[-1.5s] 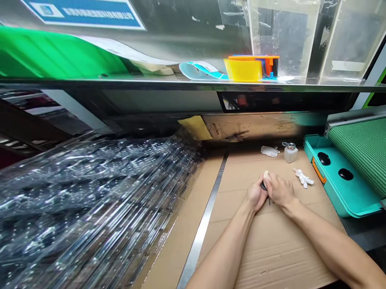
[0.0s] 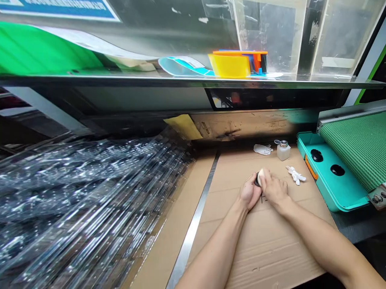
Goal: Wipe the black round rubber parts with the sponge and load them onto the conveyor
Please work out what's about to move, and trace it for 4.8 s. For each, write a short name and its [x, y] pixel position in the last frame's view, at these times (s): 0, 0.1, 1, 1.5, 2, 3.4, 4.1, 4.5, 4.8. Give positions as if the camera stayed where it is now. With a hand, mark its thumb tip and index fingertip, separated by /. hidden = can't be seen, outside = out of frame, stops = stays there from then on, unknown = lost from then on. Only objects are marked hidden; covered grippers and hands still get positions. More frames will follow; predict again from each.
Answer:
black round rubber part: [258, 180] [259, 182] [250, 176] [251, 175] [253, 175] [263, 186] [267, 190] stops
cream half-round sponge: [261, 175] [271, 169] [272, 176] [276, 179] stops
white crumpled cloth: [296, 175] [296, 175] [296, 175] [289, 171] [282, 142] [268, 174] stops
left hand: [256, 174]/[264, 172] [253, 174]/[260, 172] [240, 169]/[257, 169] [241, 168]/[258, 169] [244, 167]/[259, 170] [259, 172]/[269, 190] [267, 174]/[270, 196] stops
right hand: [264, 177]/[269, 169] [270, 173]/[275, 167] [273, 174]/[277, 176] [291, 170]/[293, 172] [288, 142]/[287, 141] [268, 179]/[268, 181] [271, 182]/[272, 186] stops

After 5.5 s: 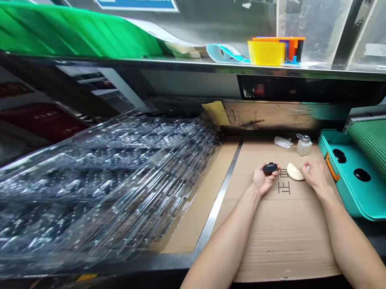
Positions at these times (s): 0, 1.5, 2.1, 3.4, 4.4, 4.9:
cream half-round sponge: [294, 173] [282, 162] [282, 172] [294, 165] [288, 170] [289, 170]
white crumpled cloth: [307, 167] [314, 180] stops
left hand: [268, 164]/[278, 162] [271, 162]/[278, 161] [271, 161]/[278, 160] [271, 163]/[279, 159] [264, 159]/[275, 157] [282, 164]/[270, 153]
right hand: [304, 166]/[304, 167] [277, 172]/[276, 165] [279, 177]/[279, 166] [290, 168]/[294, 157] [285, 173]/[287, 164] [285, 173]/[287, 165]

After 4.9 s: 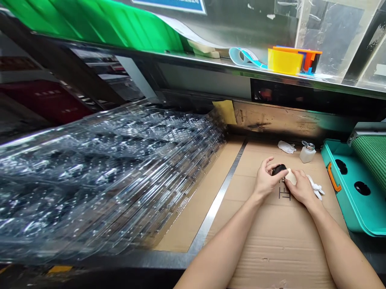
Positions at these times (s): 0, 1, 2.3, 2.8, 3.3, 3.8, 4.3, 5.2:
black round rubber part: [279, 170] [270, 183] [244, 208] [242, 206] stops
black round rubber part: hidden hidden outside outside [317, 173] [277, 175] stops
cream half-round sponge: [291, 177] [290, 176] [285, 178] [285, 176] [284, 175] [283, 173] [278, 176] [288, 168]
left hand: [286, 170]/[274, 158] [277, 188]/[272, 168] [256, 211]/[259, 188] outside [331, 171]/[328, 164] [277, 169]/[282, 170] [276, 165]/[283, 169] [273, 167]/[280, 170]

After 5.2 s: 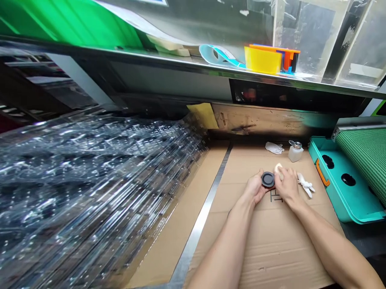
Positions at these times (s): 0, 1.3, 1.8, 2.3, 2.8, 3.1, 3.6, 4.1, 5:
black round rubber part: [268, 180] [271, 182] [268, 182] [267, 183] [268, 179] [269, 179] [264, 171] [270, 181] [274, 187]
cream half-round sponge: [278, 169] [284, 174] [274, 176] [275, 177] [277, 175] [281, 171] [283, 189] stops
white crumpled cloth: [306, 185] [306, 185] [306, 185] [306, 185] [306, 185] [306, 185] [297, 179] [286, 171] [275, 177]
left hand: [263, 170]/[270, 173] [266, 170]/[273, 173] [266, 171]/[272, 173] [267, 172]/[272, 174] [265, 172]/[270, 173] [264, 171]/[270, 172] [259, 168]/[265, 161] [264, 166]/[278, 178] [270, 170]/[281, 185]
right hand: [276, 178]/[276, 170] [280, 175]/[280, 169] [271, 177]/[275, 171] [273, 176]/[277, 173] [274, 177]/[278, 170] [277, 175]/[282, 170] [296, 173]/[298, 173] [285, 171]/[282, 174] [279, 181]/[277, 182]

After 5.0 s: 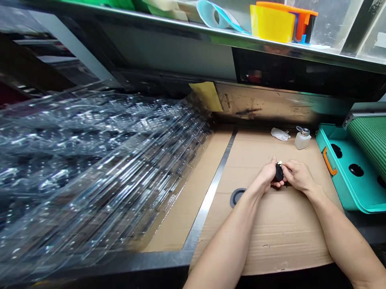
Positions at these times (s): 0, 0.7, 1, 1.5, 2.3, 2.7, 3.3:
black round rubber part: [278, 173] [280, 175] [280, 176] [280, 176] [268, 164] [269, 162] [279, 161]
white crumpled cloth: [280, 163] [281, 164] [282, 164] [282, 164] [301, 161] stops
left hand: [275, 156]/[286, 171] [279, 159]/[287, 175] [281, 159]/[287, 176] [281, 160]/[288, 177] [265, 158]/[276, 158] [263, 152]/[277, 156] [292, 167]/[275, 143]
right hand: [284, 167]/[281, 168] [285, 168]/[284, 171] [285, 169]/[284, 172] [285, 169]/[285, 173] [300, 162]/[298, 165] stops

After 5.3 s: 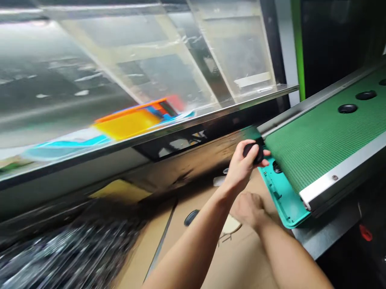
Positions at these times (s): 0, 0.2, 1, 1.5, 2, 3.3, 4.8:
black round rubber part: [253, 153] [193, 209] [199, 229] [204, 227] [199, 227] [201, 223] [207, 231]
cream half-round sponge: [231, 224] [231, 224] [205, 214] [209, 214] [205, 215] [209, 229] [213, 217]
left hand: [261, 142]/[257, 141] [174, 200]/[200, 195] [195, 217]/[201, 214] [202, 216]/[207, 216] [198, 216]/[202, 217] [192, 216]/[204, 209] [205, 215]/[211, 214]
right hand: [236, 205]/[241, 203] [237, 198]/[241, 195] [199, 232]/[198, 220] [205, 228]/[205, 220] [201, 234]/[200, 225] [198, 227]/[207, 221] [210, 217]/[218, 210]

